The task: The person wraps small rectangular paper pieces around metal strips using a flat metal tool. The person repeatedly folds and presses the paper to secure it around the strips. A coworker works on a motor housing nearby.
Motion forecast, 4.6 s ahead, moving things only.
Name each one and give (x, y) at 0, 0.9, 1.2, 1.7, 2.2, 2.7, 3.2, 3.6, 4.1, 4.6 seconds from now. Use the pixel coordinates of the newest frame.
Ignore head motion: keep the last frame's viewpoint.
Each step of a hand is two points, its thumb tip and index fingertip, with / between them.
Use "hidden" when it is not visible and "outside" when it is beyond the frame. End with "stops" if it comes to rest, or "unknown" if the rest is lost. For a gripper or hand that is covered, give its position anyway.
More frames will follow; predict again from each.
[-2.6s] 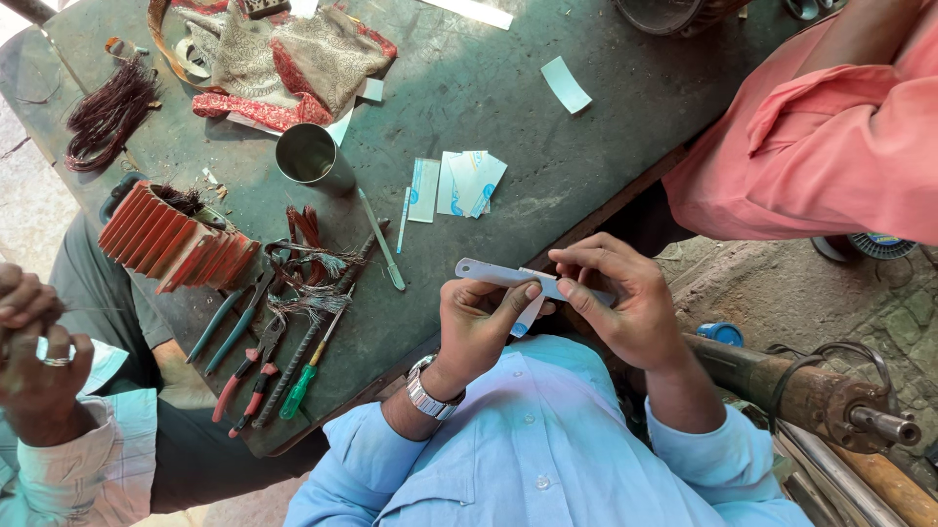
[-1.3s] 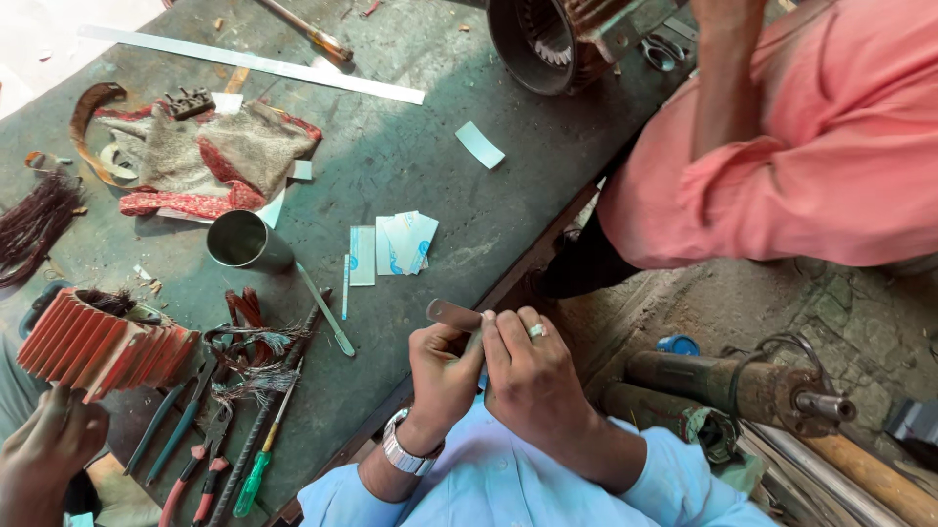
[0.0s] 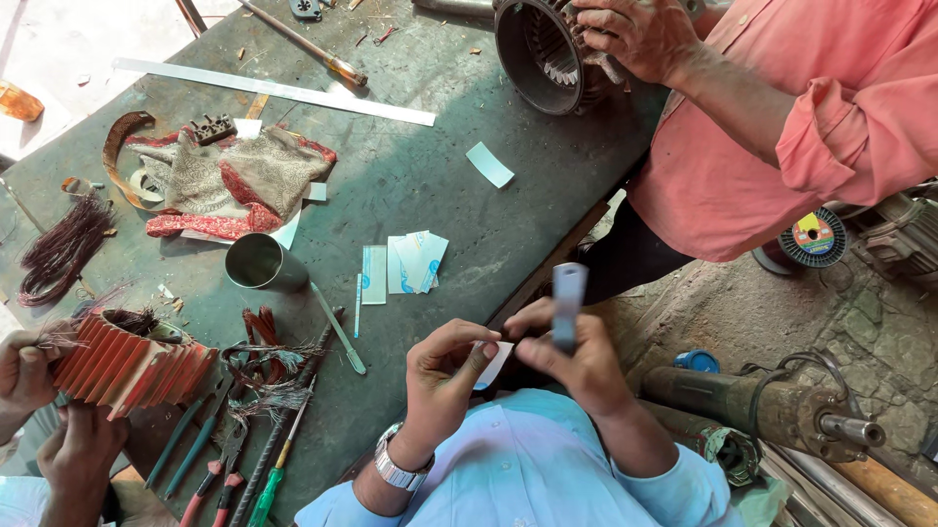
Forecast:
short steel ruler with hole: (567, 305) (525, 378) (562, 317) (564, 299) (579, 303) (564, 301) (562, 298) (563, 300) (549, 288) (553, 302)
white paper piece with blue print: (492, 365) (504, 364) (509, 356) (521, 347) (516, 351) (509, 349) (512, 348) (508, 344) (512, 361) (499, 341)
left hand: (491, 346)/(495, 339) (498, 347)/(501, 343) (499, 339)/(499, 332) (506, 342)/(509, 332) (508, 345)/(516, 329) (505, 336)/(503, 336) stops

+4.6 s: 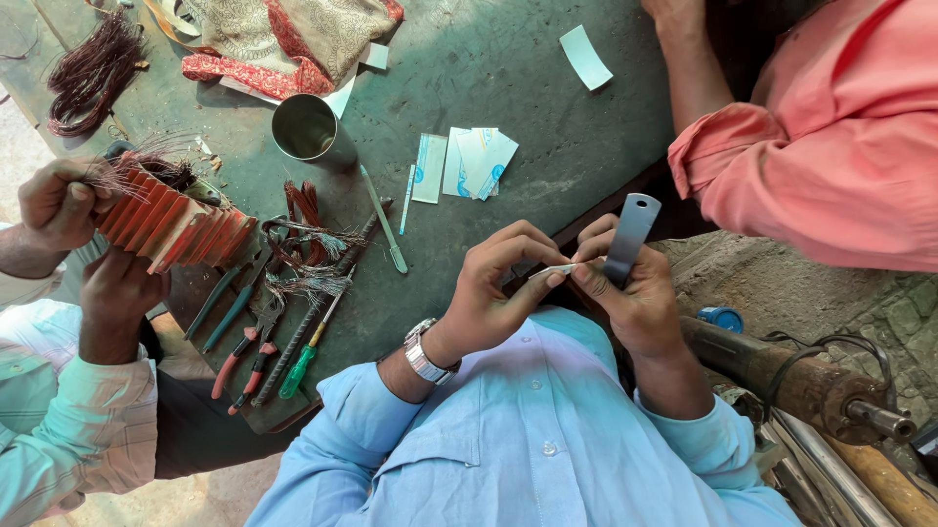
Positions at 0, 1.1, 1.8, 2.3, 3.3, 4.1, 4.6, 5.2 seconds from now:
short steel ruler with hole: (629, 242) (590, 235) (554, 242) (556, 238) (559, 240) (568, 224) (658, 209) (783, 188)
white paper piece with blue print: (554, 274) (548, 291) (552, 289) (549, 298) (503, 283) (508, 216) (517, 252) (460, 235)
left hand: (561, 279)/(558, 267) (548, 261)/(545, 258) (548, 269)/(543, 264) (547, 272)/(538, 267) (520, 279)/(509, 226) (535, 257)/(542, 255) (537, 291)/(543, 293) (492, 284)/(488, 290)
right hand: (574, 269)/(578, 265) (602, 252)/(592, 233) (565, 271)/(549, 242) (572, 265)/(555, 242) (545, 279)/(555, 224) (558, 254)/(554, 210) (547, 282)/(520, 262) (750, 207)/(737, 200)

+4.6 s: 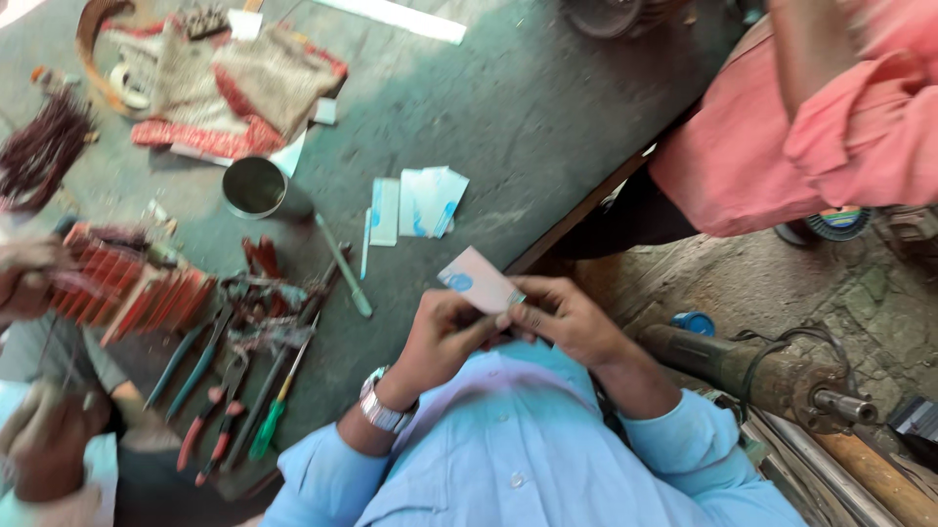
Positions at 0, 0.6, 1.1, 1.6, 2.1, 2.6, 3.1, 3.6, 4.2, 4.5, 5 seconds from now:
short steel ruler with hole: (605, 229) (713, 198) (590, 247) (494, 286) (498, 251) (502, 281) (495, 280) (496, 283) (495, 283) (489, 280) (477, 270)
white paper piece with blue print: (481, 283) (425, 273) (470, 280) (468, 288) (494, 312) (483, 307) (492, 303) (491, 309) stops
left hand: (504, 318)/(510, 320) (462, 316)/(459, 323) (493, 320)/(497, 316) (492, 335)/(494, 331) (492, 355)/(502, 327) (489, 306)/(494, 284) (499, 294)/(502, 284) (499, 293)/(503, 284) (498, 293)/(501, 284) (497, 289)/(501, 282) (492, 281)/(486, 297)
right hand: (513, 309)/(487, 292) (687, 218)/(675, 212) (507, 315)/(485, 279) (533, 289)/(512, 275) (501, 293)/(494, 251) (524, 297)/(513, 260) (516, 293)/(509, 278) (516, 296)/(507, 280) (511, 299)/(504, 274) (509, 285)/(493, 262) (504, 295)/(486, 263)

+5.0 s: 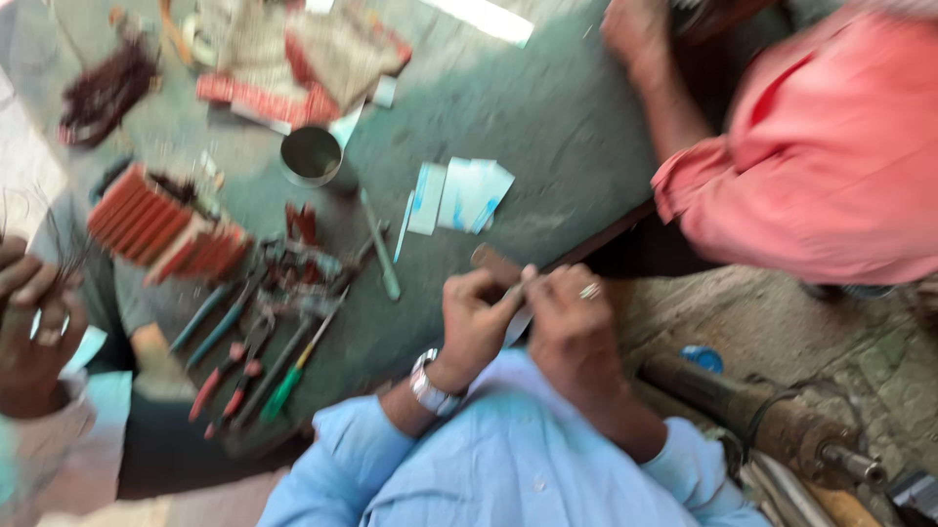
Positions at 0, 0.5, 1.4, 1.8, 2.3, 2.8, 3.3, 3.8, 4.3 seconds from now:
short steel ruler with hole: (513, 274) (525, 274) (564, 312) (598, 281) (613, 260) (628, 290) (637, 280) (630, 290) (617, 272)
white paper piece with blue print: (519, 316) (520, 309) (534, 324) (538, 326) (542, 325) stops
left hand: (525, 287)/(515, 302) (525, 293)/(524, 274) (531, 304)/(531, 305) (539, 304)/(536, 302) (543, 308)/(540, 302) (545, 309)/(548, 302) (551, 311)/(555, 302) (549, 305)/(549, 305) (543, 302)/(546, 303)
right hand: (539, 302)/(527, 268) (553, 286)/(541, 267) (542, 312)/(545, 301) (550, 313)/(550, 303) (562, 311)/(556, 312) (563, 321)/(565, 311) (572, 310)/(572, 306) stops

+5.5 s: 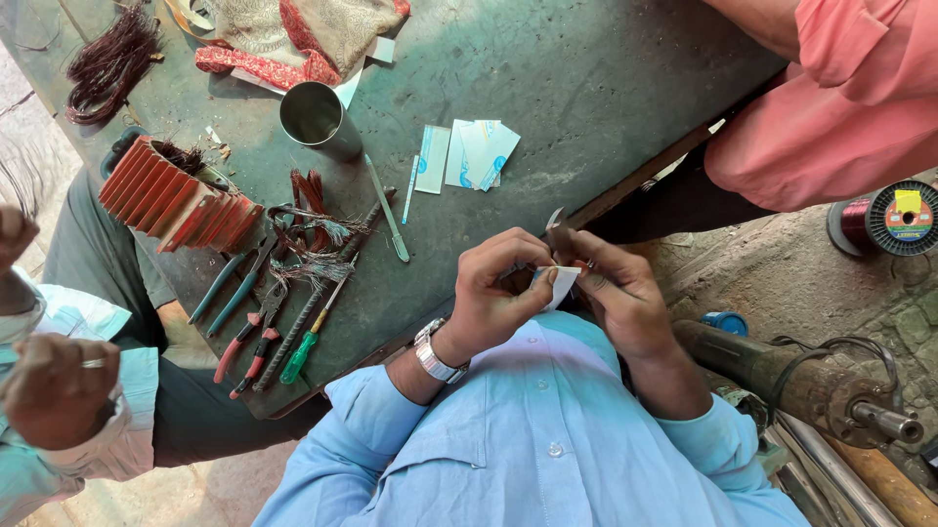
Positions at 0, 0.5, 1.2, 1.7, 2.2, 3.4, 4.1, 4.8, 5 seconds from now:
short steel ruler with hole: (561, 242) (559, 249) (548, 241) (538, 239) (655, 236) (589, 221) (605, 197) (621, 174) (656, 171)
white paper piece with blue print: (555, 287) (555, 298) (551, 288) (542, 302) (492, 259) (520, 229) (554, 234) (623, 159) (601, 110)
left hand: (552, 271)/(546, 267) (558, 277)/(552, 268) (547, 269)/(542, 266) (539, 271)/(538, 268) (466, 235)/(471, 238) (546, 274)/(552, 268) (564, 283)/(567, 285) (618, 229)/(616, 232) (602, 185)/(596, 190)
right hand: (582, 269)/(561, 232) (563, 272)/(552, 244) (555, 272)/(539, 243) (555, 268)/(533, 247) (646, 254)/(641, 215) (567, 255)/(576, 202) (572, 271)/(545, 260) (681, 182)/(652, 168) (762, 156)/(733, 138)

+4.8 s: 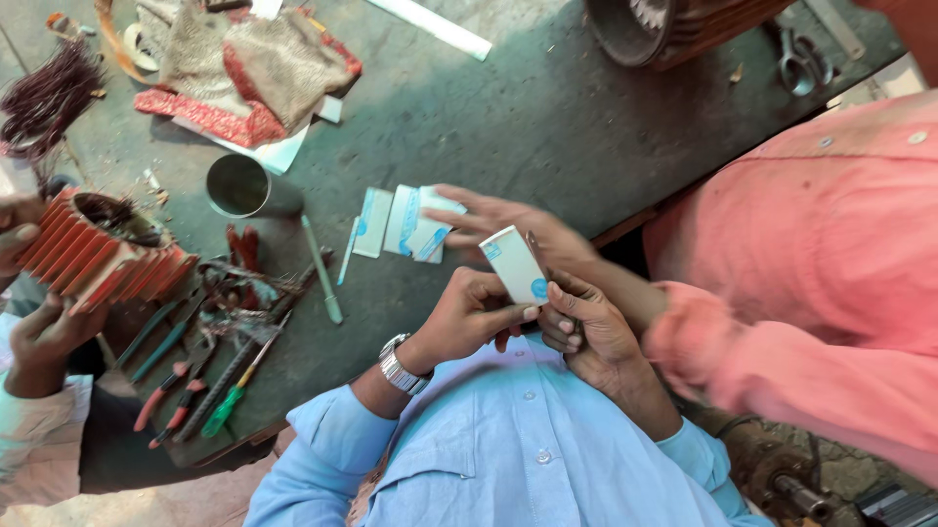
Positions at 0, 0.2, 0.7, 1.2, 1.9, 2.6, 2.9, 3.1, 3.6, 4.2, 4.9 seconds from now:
short steel ruler with hole: (536, 256) (568, 257) (656, 259) (629, 253) (590, 244) (450, 304) (419, 311) (410, 321) (427, 313) (525, 295) (552, 271)
white paper piece with blue print: (514, 266) (497, 217) (654, 47) (654, 47) hidden hidden hidden hidden hidden hidden hidden
white paper piece with blue print: hidden hidden hidden (497, 181) (565, 265) (465, 334) (425, 354) (409, 363) (418, 344) (527, 318) (580, 292)
left hand: (527, 314)/(528, 314) (515, 270)/(512, 271) (512, 118)/(504, 134) (504, 210)/(475, 168) (554, 274)/(554, 243) (455, 312)/(461, 300) (428, 322)/(435, 311) (418, 329)/(429, 321) (425, 318)/(436, 313) (518, 299)/(523, 296) (554, 281)/(560, 278)
right hand: (590, 272)/(567, 252) (655, 263)/(635, 239) (665, 281)/(643, 247) (650, 260)/(640, 226) (597, 262)/(585, 226) (481, 321)/(478, 302) (444, 334)/(443, 319) (430, 340)/(429, 322) (761, 302)/(814, 251) (569, 316)/(563, 269) (580, 280)/(569, 257)

